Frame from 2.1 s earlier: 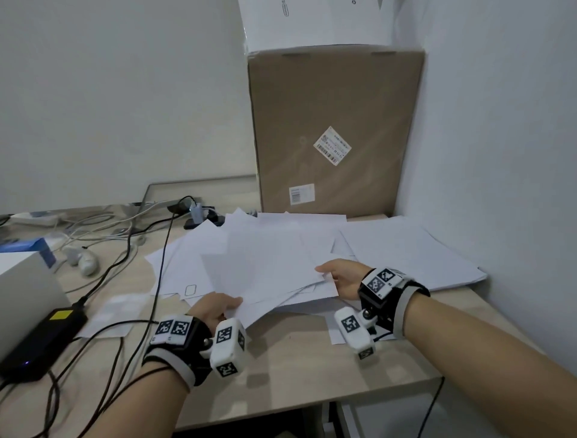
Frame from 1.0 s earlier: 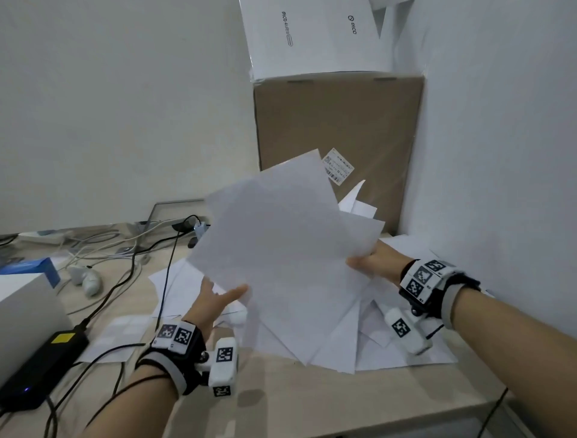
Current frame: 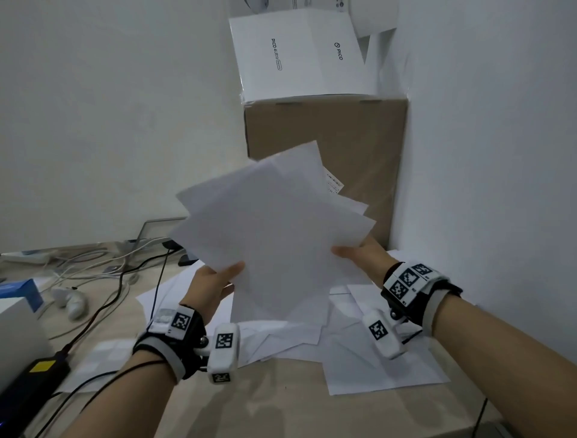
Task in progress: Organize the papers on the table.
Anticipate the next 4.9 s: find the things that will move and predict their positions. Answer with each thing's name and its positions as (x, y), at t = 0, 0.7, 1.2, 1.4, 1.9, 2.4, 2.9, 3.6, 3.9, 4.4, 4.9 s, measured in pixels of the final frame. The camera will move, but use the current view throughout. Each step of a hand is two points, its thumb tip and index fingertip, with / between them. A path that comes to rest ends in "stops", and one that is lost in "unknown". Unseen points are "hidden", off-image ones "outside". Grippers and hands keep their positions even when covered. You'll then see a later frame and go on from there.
bunch of white paper sheets: (275, 235) (266, 224) (269, 253) (266, 253) (265, 273) (264, 277) (281, 254) (278, 301) (278, 302) (268, 305) (265, 304)
left hand: (241, 265)/(239, 258) (238, 233)/(237, 233) (253, 241)/(246, 234) (248, 239)/(243, 231) (240, 255)/(238, 249) (255, 299)/(249, 288) (264, 278)/(256, 278) (260, 321)/(252, 331) (261, 322)/(252, 333) (256, 322)/(246, 333) (256, 321)/(243, 332)
right hand: (331, 249)/(332, 236) (311, 243)/(318, 242) (296, 239)/(305, 225) (289, 235)/(300, 213) (289, 255)/(293, 247) (288, 295)/(288, 287) (358, 276)/(357, 291) (375, 302)/(375, 285) (372, 301)/(375, 294) (359, 305)/(369, 303) (368, 302)/(369, 296)

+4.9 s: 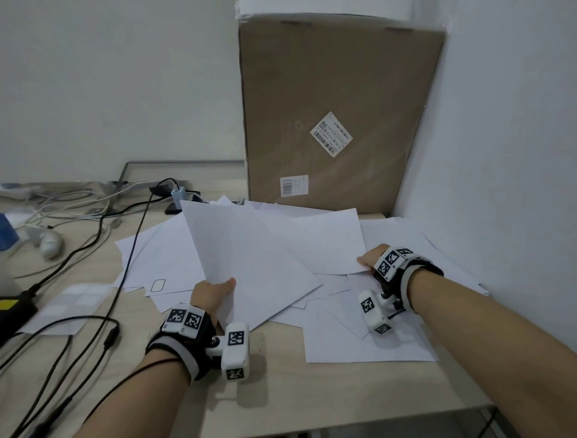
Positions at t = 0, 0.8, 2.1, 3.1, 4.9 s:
bunch of white paper sheets: (248, 262) (287, 248) (391, 261) (403, 259) (403, 259)
single white paper sheet: (362, 339) (362, 339) (362, 339) (304, 324) (293, 329)
left hand: (238, 278)/(225, 288) (281, 239)/(295, 252) (338, 272)/(325, 256) (229, 299)/(237, 297) (189, 260)/(180, 266)
right hand: (361, 270)/(363, 264) (342, 276)/(340, 275) (436, 276)/(445, 255) (306, 357)/(312, 313) (291, 295)/(304, 273)

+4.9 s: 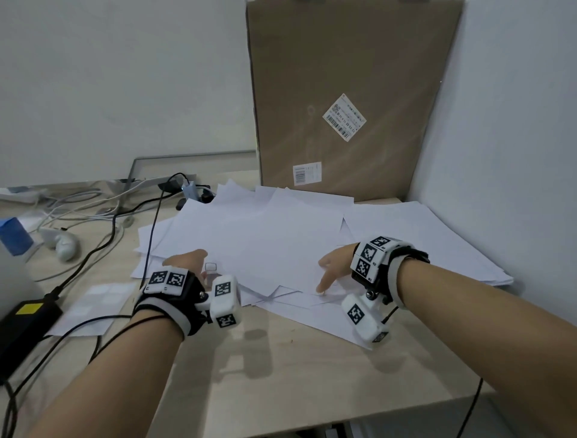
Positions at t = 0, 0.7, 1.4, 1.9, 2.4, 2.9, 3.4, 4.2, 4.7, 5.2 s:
bunch of white paper sheets: (257, 244) (275, 236) (282, 247) (288, 265) (289, 243) (276, 280) (275, 281) (263, 244) (260, 156) (275, 203)
left hand: (208, 255)/(199, 261) (245, 254)/(242, 250) (274, 292)/(276, 296) (219, 293)/(229, 298) (219, 273)/(223, 271) (203, 288)/(205, 292) (212, 293)/(210, 302) (213, 260)/(213, 254) (217, 200)/(215, 197) (240, 232)/(232, 227)
right hand: (317, 284)/(326, 262) (317, 270)/(330, 258) (341, 274)/(342, 269) (351, 286)/(364, 279) (339, 262)/(340, 255) (350, 285)/(357, 281) (340, 289)/(347, 282) (322, 246)/(348, 235) (320, 166)/(318, 160) (339, 167)/(339, 179)

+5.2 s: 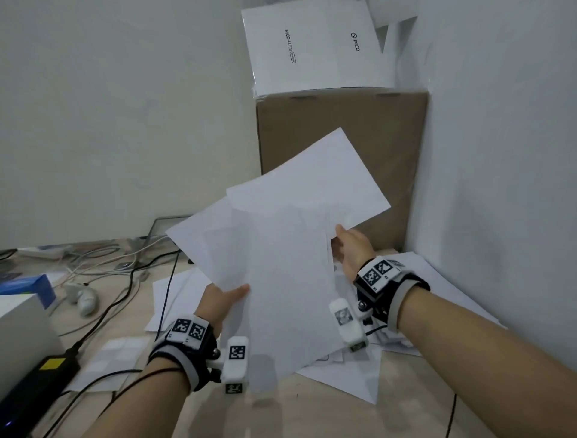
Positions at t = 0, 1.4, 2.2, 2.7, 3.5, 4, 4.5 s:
bunch of white paper sheets: (279, 257) (274, 261) (284, 278) (283, 284) (296, 262) (419, 281) (421, 286)
left hand: (249, 286)/(241, 282) (231, 286)/(235, 278) (242, 254)/(241, 239) (261, 275)/(252, 264) (276, 284)/(270, 281) (297, 313)/(299, 309) (230, 322)/(212, 319)
right hand: (335, 227)/(335, 238) (314, 272)/(311, 263) (324, 253)/(324, 247) (311, 273)/(312, 261) (354, 300)/(346, 298) (477, 311)/(471, 317) (379, 310)/(379, 294)

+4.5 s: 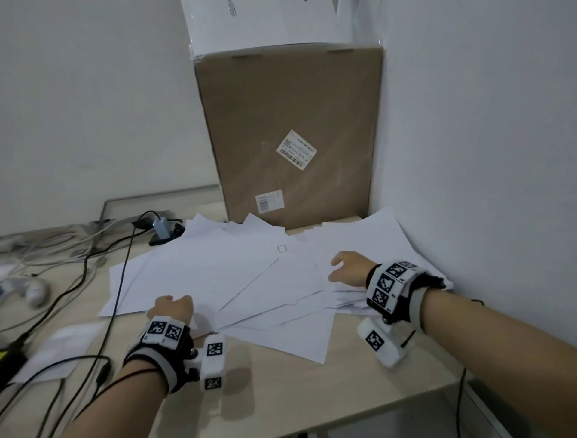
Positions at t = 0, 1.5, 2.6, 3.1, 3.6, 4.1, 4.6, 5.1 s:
bunch of white paper sheets: (216, 271) (204, 264) (193, 160) (233, 268) (235, 286) (234, 279) (230, 292) (239, 267)
left hand: (186, 301)/(169, 299) (175, 284)/(171, 288) (190, 203)/(198, 212) (217, 304)/(234, 297) (169, 305)/(162, 317) (206, 299)/(204, 308) (200, 312)/(198, 312) (178, 301)/(175, 308)
right hand: (331, 276)/(334, 260) (285, 308)/(290, 274) (292, 236)/(289, 252) (303, 261)/(302, 278) (312, 290)/(302, 275) (306, 287)/(298, 275) (291, 266)/(291, 278) (288, 272)/(290, 269)

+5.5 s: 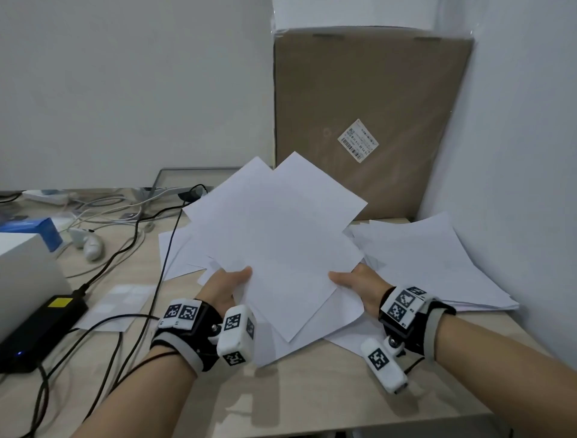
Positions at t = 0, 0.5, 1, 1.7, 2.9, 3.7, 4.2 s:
bunch of white paper sheets: (279, 248) (287, 270) (300, 278) (291, 301) (293, 209) (284, 222) (423, 234)
left hand: (253, 270)/(260, 272) (241, 298)/(249, 295) (262, 298)/(267, 312) (228, 289)/(242, 305) (260, 226)/(251, 207) (258, 242)/(255, 241) (289, 272)/(293, 273)
right hand: (328, 274)/(323, 265) (367, 221)/(355, 213) (369, 209)/(357, 203) (344, 248)/(329, 246) (336, 223)/(331, 213) (334, 270)/(325, 260) (479, 268)/(481, 277)

